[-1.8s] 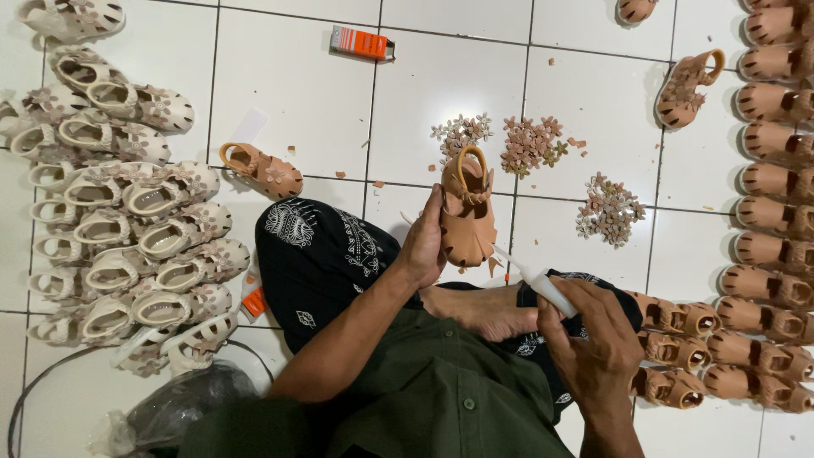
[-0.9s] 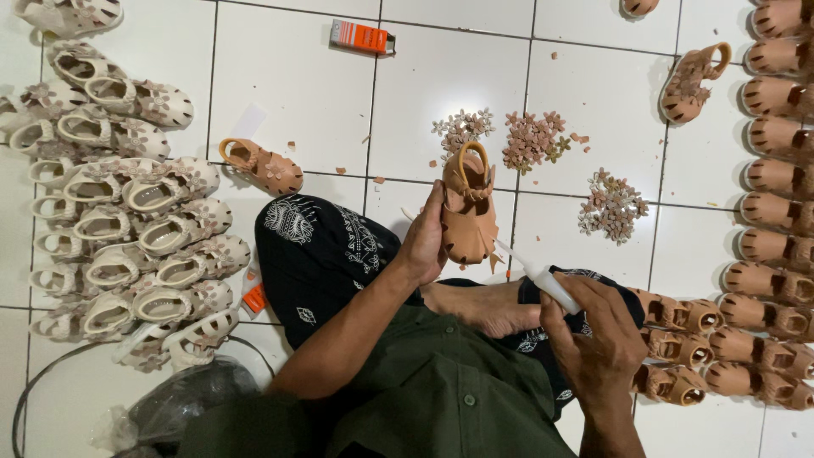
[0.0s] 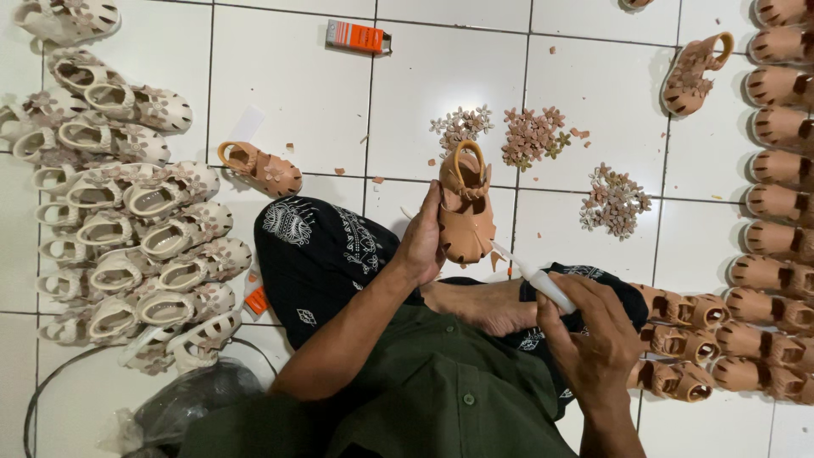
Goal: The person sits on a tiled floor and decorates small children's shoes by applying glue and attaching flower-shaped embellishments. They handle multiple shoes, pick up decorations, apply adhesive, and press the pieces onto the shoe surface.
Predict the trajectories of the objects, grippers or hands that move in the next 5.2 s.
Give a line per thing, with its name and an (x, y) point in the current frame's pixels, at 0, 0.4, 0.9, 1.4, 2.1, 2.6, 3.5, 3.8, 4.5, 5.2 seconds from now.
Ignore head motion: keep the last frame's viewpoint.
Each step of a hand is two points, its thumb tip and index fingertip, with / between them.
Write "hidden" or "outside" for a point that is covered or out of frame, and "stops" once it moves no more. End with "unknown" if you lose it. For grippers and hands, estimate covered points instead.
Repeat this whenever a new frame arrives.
tan child's sandal: (466, 206) (457, 207) (446, 200) (438, 202) (440, 204) (473, 215) (475, 226) (472, 228) (483, 236) (490, 255)
white glue bottle: (546, 285) (586, 259) (576, 183) (572, 170) stops
tan flower embellishment: hidden hidden hidden hidden (534, 175) (525, 236) (478, 249) (477, 251) (485, 260) (488, 273)
left hand: (432, 186)/(464, 181) (426, 186)/(462, 191) (418, 178)/(451, 183) (411, 180)/(445, 187) (413, 184)/(446, 188) (447, 193)/(485, 204) (446, 204)/(483, 214) (445, 204)/(478, 210) (460, 207)/(497, 222) (479, 221)/(503, 235)
right hand: (538, 293)/(559, 277) (587, 270)/(593, 251) (572, 176)/(582, 177) (568, 165)/(583, 163) (538, 175)/(527, 176) (535, 245)/(524, 243) (493, 259)/(492, 262) (492, 257)/(492, 261) (513, 273)/(512, 243) (485, 283)/(485, 286)

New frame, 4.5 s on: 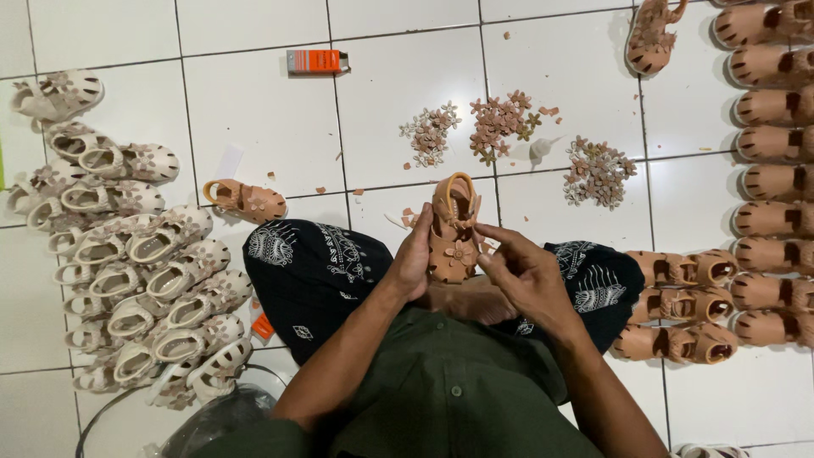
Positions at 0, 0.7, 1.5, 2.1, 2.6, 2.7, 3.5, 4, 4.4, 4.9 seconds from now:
tan child's sandal: (454, 229) (465, 246) (465, 250) (458, 243) (458, 243) (458, 242) (435, 205) (422, 210) (413, 198) (433, 197)
white glue bottle: (539, 150) (539, 150) (539, 150) (539, 150) (539, 150) (539, 150) (539, 150) (539, 150) (544, 148) (513, 180)
tan flower embellishment: (460, 252) (465, 264) (465, 271) (454, 267) (451, 264) (451, 264) (444, 226) (424, 233) (412, 217) (431, 216)
left hand: (425, 205)/(467, 213) (447, 215)/(478, 225) (449, 217)/(477, 227) (445, 207)/(476, 224) (447, 207)/(476, 225) (448, 206)/(477, 225) (400, 190)/(442, 188) (388, 183)/(440, 193) (375, 170)/(432, 179) (407, 177)/(454, 183)
right hand: (484, 260)/(480, 231) (462, 275)/(465, 278) (471, 280)/(464, 279) (457, 275)/(454, 277) (461, 273)/(456, 277) (459, 268)/(455, 271) (452, 256)/(456, 216) (533, 194)/(546, 182) (531, 128)/(556, 119) (514, 185)/(507, 176)

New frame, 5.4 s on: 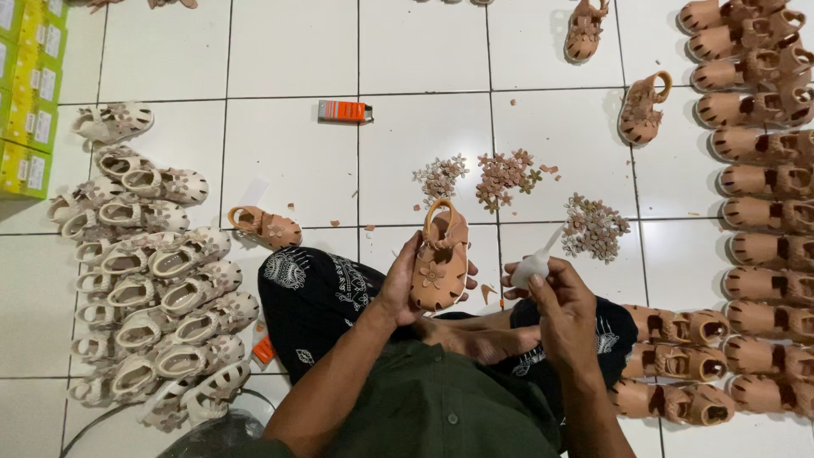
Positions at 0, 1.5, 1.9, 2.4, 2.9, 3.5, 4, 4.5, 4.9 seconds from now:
white glue bottle: (532, 267) (518, 289) (512, 285) (518, 285) (520, 286) (522, 286) (521, 286) (522, 289) (536, 286)
tan flower embellishment: (431, 275) (421, 283) stops
left hand: (417, 231)/(464, 244) (425, 253)/(452, 254) (420, 252)/(452, 256) (424, 252)/(455, 256) (425, 255)/(453, 256) (426, 255)/(456, 257) (430, 258)/(456, 258) (427, 258)/(456, 259) (423, 255)/(453, 257)
right hand: (533, 276)/(525, 265) (516, 293)/(529, 273) (510, 293)/(523, 271) (513, 292)/(527, 272) (516, 293)/(529, 275) (517, 291)/(528, 274) (517, 292)/(528, 273) (515, 294)/(528, 276) (530, 295)/(540, 277)

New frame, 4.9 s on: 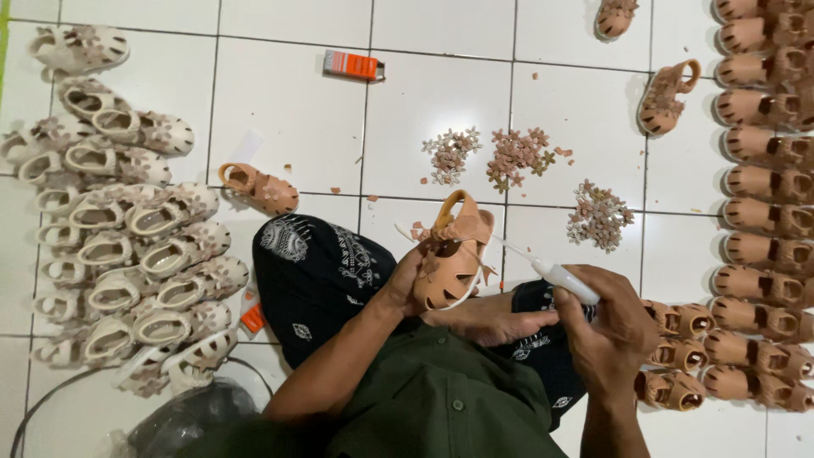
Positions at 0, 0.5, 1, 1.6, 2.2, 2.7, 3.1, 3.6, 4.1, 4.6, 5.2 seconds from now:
tan child's sandal: (454, 252) (430, 246) (430, 240) (443, 244) (478, 259) (477, 264) (476, 269) (478, 270) (483, 274) (471, 296) (468, 281)
white glue bottle: (565, 280) (570, 203) (560, 178) stops
tan flower embellishment: (429, 268) (405, 257) (407, 249) (419, 249) (452, 264) (451, 272) (453, 279) (456, 280) (463, 283) (451, 291) (451, 273)
tan flower embellishment: hidden hidden hidden (526, 193) (540, 255) (515, 263) (505, 252) (506, 252) (511, 254) (503, 287) (496, 280)
left hand: (436, 235)/(466, 239) (412, 222)/(444, 231) (415, 218)/(445, 230) (429, 223)/(459, 236) (464, 236)/(493, 251) (459, 238)/(489, 252) (463, 242)/(493, 256) (466, 242)/(496, 258) (475, 243)/(497, 258) (479, 265)/(494, 279) (477, 233)/(482, 268)
right hand: (559, 290)/(573, 271) (565, 205)/(573, 204) (551, 179)/(558, 173) (532, 190)/(533, 186) (551, 258)/(543, 247) (527, 267)/(521, 261) (518, 258)/(516, 256) (518, 258)/(518, 258) (516, 260)/(529, 244) (509, 296)/(511, 288) (507, 291)/(498, 285)

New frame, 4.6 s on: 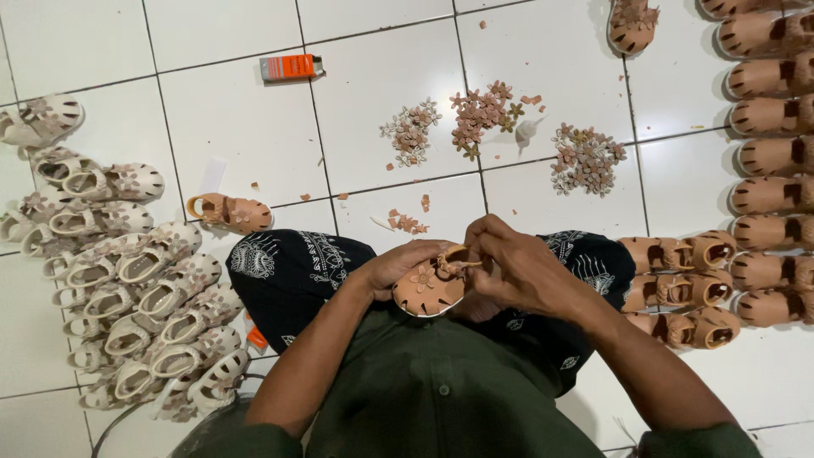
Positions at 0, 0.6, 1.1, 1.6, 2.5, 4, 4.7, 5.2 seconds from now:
tan child's sandal: (439, 280) (433, 265) (439, 235) (443, 247) (440, 251) (438, 246) (438, 242) (437, 238)
tan flower embellishment: (422, 277) (419, 259) (433, 212) (436, 218) (425, 227) (424, 222) stops
tan flower embellishment: (466, 265) (457, 259) (476, 236) (479, 248) (486, 249) (479, 244) (478, 240) (475, 231)
left hand: (444, 245)/(467, 255) (433, 214)/(453, 246) (417, 233)/(427, 208) (419, 236)/(433, 219) (417, 262)/(417, 226) (408, 246)/(417, 222) (409, 252)/(414, 221) (417, 262)/(410, 219)
right hand: (470, 274)/(476, 264) (467, 269)/(463, 263) (484, 246)/(479, 249) (483, 256)/(483, 264) (506, 255)/(505, 232) (484, 257)/(495, 233) (510, 240)/(509, 239) (489, 237)/(499, 218)

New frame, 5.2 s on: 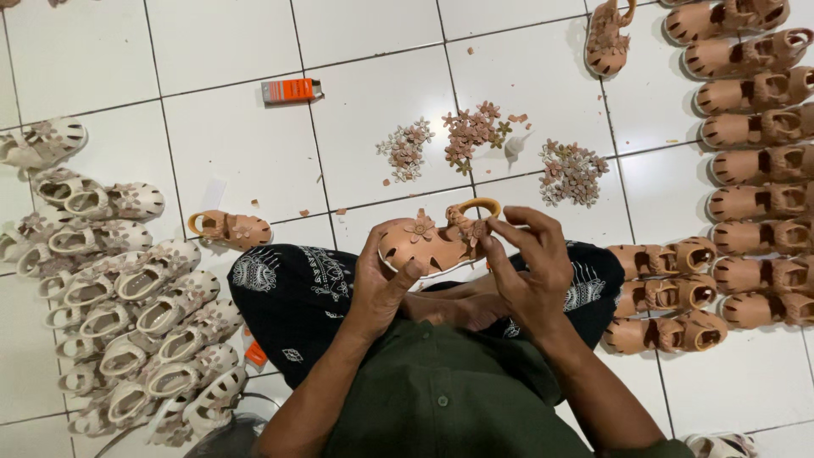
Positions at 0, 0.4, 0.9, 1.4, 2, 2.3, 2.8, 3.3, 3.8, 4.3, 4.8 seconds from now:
tan child's sandal: (438, 242) (442, 236) (429, 242) (402, 196) (404, 189) (394, 206) (391, 212) stops
white glue bottle: (514, 148) (514, 148) (514, 148) (518, 140) (533, 220) (532, 255) (503, 263) (497, 262) stops
tan flower embellishment: (421, 226) (423, 226) (410, 263) (395, 219) (434, 195) (430, 206) (427, 212) stops
tan flower embellishment: (473, 234) (480, 228) (444, 230) (421, 175) hidden hidden hidden hidden hidden hidden hidden
left hand: (420, 265)/(411, 226) (428, 267)/(416, 228) (395, 234)/(439, 238) (369, 193)/(417, 188) (396, 213)/(406, 187) (398, 239)/(390, 191) (395, 246)/(389, 202) (392, 248)/(391, 202) stops
right hand: (487, 240)/(495, 221) (497, 241)/(519, 220) (473, 222)/(459, 201) (503, 136)/(524, 121) (536, 230)/(534, 213) (534, 264)/(543, 240) (506, 270)/(518, 251) (499, 269)/(510, 247) (501, 269)/(523, 251) (501, 269)/(513, 251) (501, 269)/(515, 250)

